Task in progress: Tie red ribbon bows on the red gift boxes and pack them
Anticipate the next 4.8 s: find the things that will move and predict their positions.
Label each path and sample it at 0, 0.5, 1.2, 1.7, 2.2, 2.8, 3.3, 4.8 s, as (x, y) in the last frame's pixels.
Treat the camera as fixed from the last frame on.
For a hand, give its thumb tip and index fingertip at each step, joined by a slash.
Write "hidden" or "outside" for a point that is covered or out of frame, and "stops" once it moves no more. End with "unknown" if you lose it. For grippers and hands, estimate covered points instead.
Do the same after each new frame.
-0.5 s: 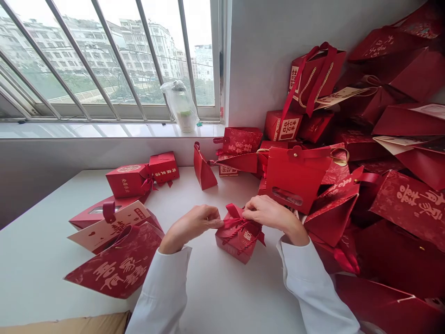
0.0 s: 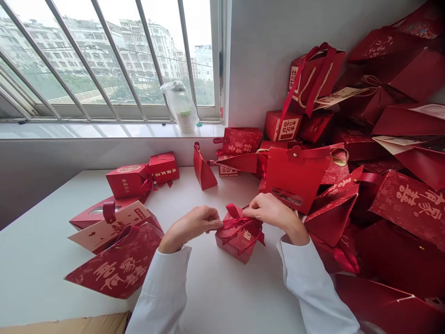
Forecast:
red gift box with rope handles and bow: (238, 237) (239, 236) (247, 238) (235, 224) (237, 225) (248, 229) (267, 226) (258, 212)
left hand: (226, 223)/(214, 231) (223, 222)/(208, 234) (240, 237)/(238, 242) (205, 196)/(201, 200) (197, 188)/(192, 192) (187, 188)/(185, 187) (199, 186)/(198, 185) (190, 185)/(199, 174)
right hand: (248, 213)/(263, 220) (254, 203)/(262, 214) (260, 193)/(253, 188) (263, 184)/(262, 177) (274, 177)/(279, 165) (306, 174)/(315, 156) (336, 173)/(353, 153) (328, 167)/(338, 150)

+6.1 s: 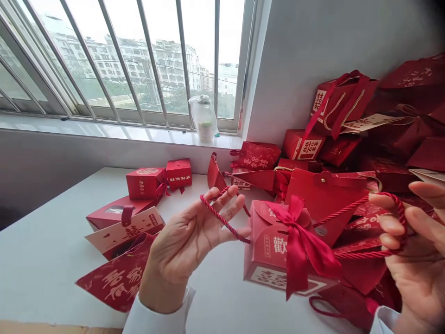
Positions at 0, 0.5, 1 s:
red gift box with rope handles and bow: (289, 250) (287, 251) (263, 239)
left hand: (210, 197)/(214, 193) (212, 197)/(219, 193) (219, 206)/(219, 194)
right hand: (393, 211)/(407, 190) (390, 207)/(402, 187) (313, 205)/(317, 193)

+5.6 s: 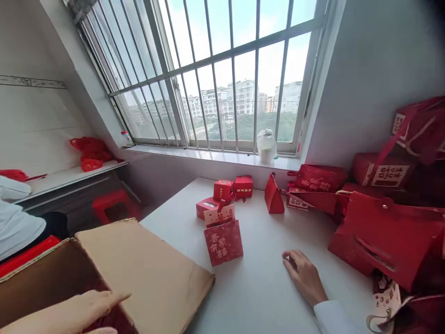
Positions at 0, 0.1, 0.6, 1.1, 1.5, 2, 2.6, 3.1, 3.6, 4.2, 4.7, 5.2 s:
red cube gift box with gold emblem and ribbon: (223, 191) (223, 191) (219, 183) (215, 176) (292, 219) (305, 268) (312, 272) (313, 269) (307, 267) (306, 263) (315, 261) (312, 273)
right hand: (285, 259)/(283, 261) (285, 258)/(283, 260) (288, 257)/(282, 258) (289, 257)/(283, 257) (307, 253)/(305, 231) (342, 279)/(333, 267) (347, 273)/(342, 277) (384, 272)/(374, 271) outside outside outside (412, 329)/(400, 313)

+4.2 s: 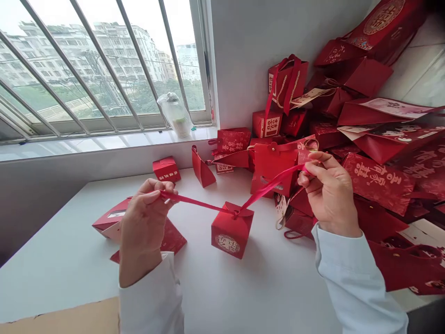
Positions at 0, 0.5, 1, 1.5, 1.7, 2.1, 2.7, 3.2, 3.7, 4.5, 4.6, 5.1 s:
red cube gift box with gold emblem and ribbon: (232, 230) (239, 223) (240, 232) (241, 236) (242, 235) (242, 234) (240, 235) (240, 235) (241, 236) (251, 236) (254, 236) (245, 234)
left hand: (161, 193)/(158, 196) (166, 197)/(163, 198) (190, 224)/(187, 220) (229, 223)/(229, 231) (233, 231)/(230, 231) (231, 233)/(231, 236) (232, 224)/(230, 229) (234, 232)/(226, 235) (230, 228)/(221, 231) (257, 224)/(252, 220) (259, 228)/(255, 226) (245, 227)/(246, 222)
right hand: (305, 165)/(311, 159) (312, 173)/(319, 167) (293, 224)/(288, 219) (250, 219)/(245, 223) (254, 218)/(247, 223) (255, 218)/(252, 224) (253, 221)/(250, 221) (254, 220)/(250, 225) (260, 219)/(256, 227) (259, 217)/(260, 223) (260, 215)/(260, 221) (267, 211)/(265, 212)

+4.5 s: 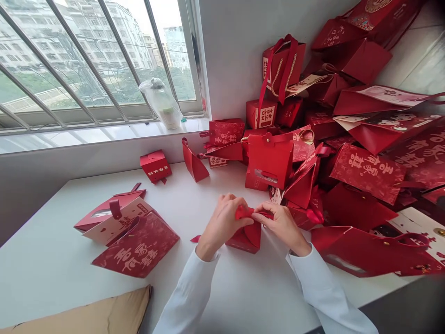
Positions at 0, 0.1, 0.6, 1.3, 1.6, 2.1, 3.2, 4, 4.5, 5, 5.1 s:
red cube gift box with gold emblem and ribbon: (245, 232) (248, 232) (238, 230) (241, 233) (240, 231) (240, 225) (238, 223) stops
left hand: (251, 219)/(246, 215) (253, 223)/(249, 221) (238, 223)/(239, 218) (242, 215)/(242, 221) (241, 213)/(240, 218) (234, 206)/(246, 209) (242, 205)/(240, 217) (239, 202)/(238, 214) (230, 216)/(227, 219) (227, 205)/(227, 213) (231, 206)/(226, 218)
right hand: (253, 212)/(253, 218) (254, 210)/(254, 216) (261, 206)/(259, 207) (261, 215)/(262, 227) (251, 205)/(250, 215) (250, 211)/(249, 215) (263, 212)/(259, 214) (239, 210)/(245, 217) (243, 209)/(247, 215) stops

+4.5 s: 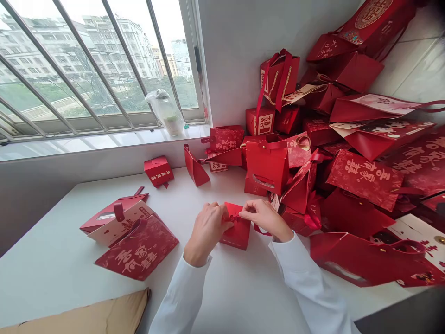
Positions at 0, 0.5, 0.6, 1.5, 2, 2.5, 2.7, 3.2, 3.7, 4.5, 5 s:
left hand: (228, 220)/(226, 224) (225, 210)/(226, 218) (229, 211)/(224, 222) (225, 223)/(212, 228) (220, 230)/(211, 237) (237, 226)/(238, 229) (240, 222)/(241, 224) (241, 221)/(243, 221) (239, 222)/(234, 208) (242, 226)/(235, 211) (241, 219)/(234, 211)
right hand: (241, 213)/(245, 220) (243, 214)/(247, 221) (242, 214)/(246, 221) (245, 219)/(246, 225) (245, 220)/(246, 226) (245, 220)/(247, 226) (245, 220)/(245, 225) (243, 218)/(245, 223) (249, 220)/(250, 223) (244, 202)/(241, 204) (250, 218)/(262, 227)

